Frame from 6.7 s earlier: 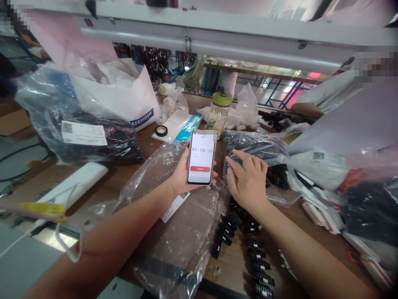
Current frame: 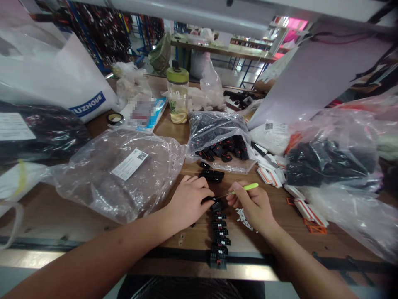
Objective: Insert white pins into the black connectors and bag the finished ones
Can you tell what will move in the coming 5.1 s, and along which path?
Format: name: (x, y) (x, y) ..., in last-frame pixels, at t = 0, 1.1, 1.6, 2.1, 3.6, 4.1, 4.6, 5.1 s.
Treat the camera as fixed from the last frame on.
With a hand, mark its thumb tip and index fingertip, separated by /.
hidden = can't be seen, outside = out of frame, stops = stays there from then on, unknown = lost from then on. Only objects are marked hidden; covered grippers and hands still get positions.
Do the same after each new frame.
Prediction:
green-handled insertion tool: (246, 189) (261, 191) (244, 194) (252, 193) (246, 200) (252, 204) (248, 203) (243, 209)
left hand: (214, 202)/(215, 198) (213, 196)/(214, 193) (218, 210)/(213, 207) (216, 208)/(213, 206) stops
right hand: (232, 184)/(228, 193) (243, 186)/(236, 197) (232, 193)/(232, 207) (236, 190)/(233, 202) (232, 198)/(227, 208) (236, 199)/(230, 207) (234, 198)/(228, 208) (231, 203)/(230, 216)

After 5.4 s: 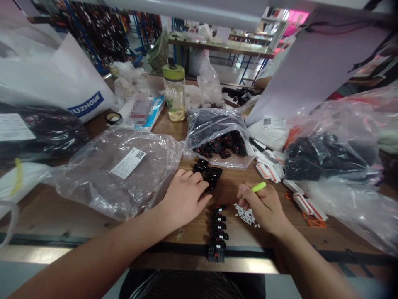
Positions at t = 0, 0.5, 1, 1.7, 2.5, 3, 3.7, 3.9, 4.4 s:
green-handled insertion tool: (256, 189) (242, 193) (259, 187) (249, 192) (244, 194) (248, 196) (243, 196) (241, 196) (249, 192)
black connector: (218, 209) (218, 201) (218, 199) (217, 202) (217, 201) (217, 201) (216, 201) (217, 201) (212, 186)
left hand: (212, 196)/(208, 192) (215, 206)/(213, 205) (220, 206)/(218, 196) (216, 206)/(215, 203) (216, 205)/(215, 204) (216, 204)/(215, 204) (216, 205)/(214, 204) (216, 204)/(213, 204) (212, 210)/(213, 211)
right hand: (239, 186)/(238, 202) (229, 192)/(227, 205) (240, 183)/(235, 195) (234, 187)/(228, 199) (230, 190)/(227, 203) (232, 191)/(227, 201) (228, 192)/(225, 204) (228, 192)/(224, 202) (235, 193)/(238, 210)

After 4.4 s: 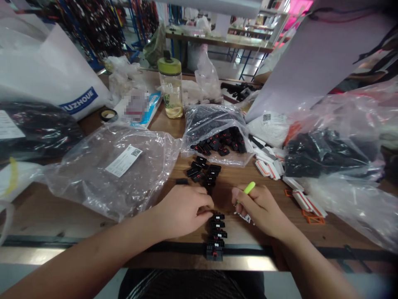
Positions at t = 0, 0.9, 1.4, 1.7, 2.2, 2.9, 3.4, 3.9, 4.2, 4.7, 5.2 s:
green-handled insertion tool: (248, 190) (246, 189) (244, 189) (241, 191) (245, 191) (240, 195) (247, 190) (235, 200) (241, 193) (247, 194) (240, 197)
black connector: (216, 217) (215, 202) (215, 202) (214, 203) (215, 202) (215, 202) (207, 194) (207, 193) (207, 193) hidden hidden
black connector: (217, 225) (217, 225) (217, 225) (217, 225) (217, 225) (217, 225) (217, 225) (216, 223) (214, 210) (215, 205) (215, 206)
left hand: (210, 209)/(211, 209) (211, 205)/(208, 205) (211, 205)/(208, 207) (211, 205)/(208, 206) (211, 205)/(208, 206) (211, 205)/(207, 206) (205, 199)/(204, 196) (210, 225)/(216, 221) (211, 213)/(209, 213) (212, 208)/(209, 209) (211, 209)/(208, 208)
right hand: (233, 191)/(237, 208) (231, 184)/(227, 199) (229, 186)/(225, 200) (227, 189)/(225, 201) (230, 188)/(226, 201) (225, 194)/(223, 205) (232, 191)/(235, 208) (222, 203)/(232, 220) (228, 193)/(229, 208) (231, 191)/(227, 203) (226, 195)/(224, 208)

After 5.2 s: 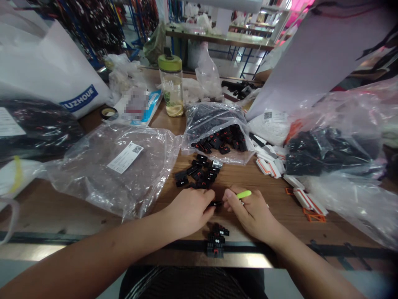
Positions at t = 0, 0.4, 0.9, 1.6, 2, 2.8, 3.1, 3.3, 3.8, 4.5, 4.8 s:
green-handled insertion tool: (241, 195) (246, 195) (244, 196) (255, 195) (257, 191) (263, 190) (249, 192) (247, 193) (242, 194) (243, 196) (250, 195)
black connector: (221, 231) (221, 231) (221, 231) (221, 231) (221, 231) (218, 209) (217, 207) stops
left hand: (212, 207)/(209, 206) (212, 206)/(209, 207) (212, 206)/(209, 207) (212, 203)/(209, 203) (212, 200)/(208, 200) (214, 213)/(213, 214) (212, 209)/(210, 211) stops
right hand: (227, 193)/(225, 206) (231, 192)/(227, 204) (228, 194)/(225, 207) (234, 190)/(230, 203) (240, 185)/(234, 198) (242, 184)/(236, 199) (231, 190)/(229, 205) (231, 190)/(229, 206) (228, 192)/(226, 205) (228, 193)/(226, 207) (231, 193)/(228, 207)

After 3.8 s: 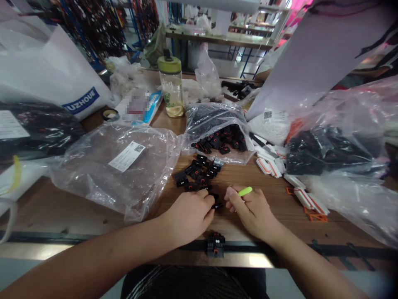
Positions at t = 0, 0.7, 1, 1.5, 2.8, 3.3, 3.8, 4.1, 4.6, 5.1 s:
green-handled insertion tool: (242, 194) (242, 195) (249, 194) (244, 197) (245, 199) (240, 202) (267, 191) (270, 193) (247, 197) (243, 200)
black connector: (217, 205) (217, 205) (217, 204) (217, 205) (216, 205) (215, 205) (211, 192) stops
black connector: (217, 239) (217, 239) (217, 239) (217, 239) (217, 239) (217, 239) (216, 238) (218, 233) (216, 207) (217, 208)
left hand: (212, 208)/(210, 210) (212, 208)/(210, 210) (212, 208)/(209, 211) (212, 208)/(209, 211) (212, 208)/(209, 211) (212, 208)/(209, 209) (219, 242)/(214, 229) (217, 234)/(217, 235) (214, 209)/(214, 210) (213, 210)/(213, 212)
right hand: (228, 191)/(226, 205) (228, 192)/(226, 206) (231, 193)/(228, 206) (229, 194)/(227, 207) (229, 196)/(227, 207) (227, 197)/(228, 211) (248, 185)/(241, 199) (249, 186)/(241, 200) (232, 194)/(229, 208) (228, 198)/(227, 211)

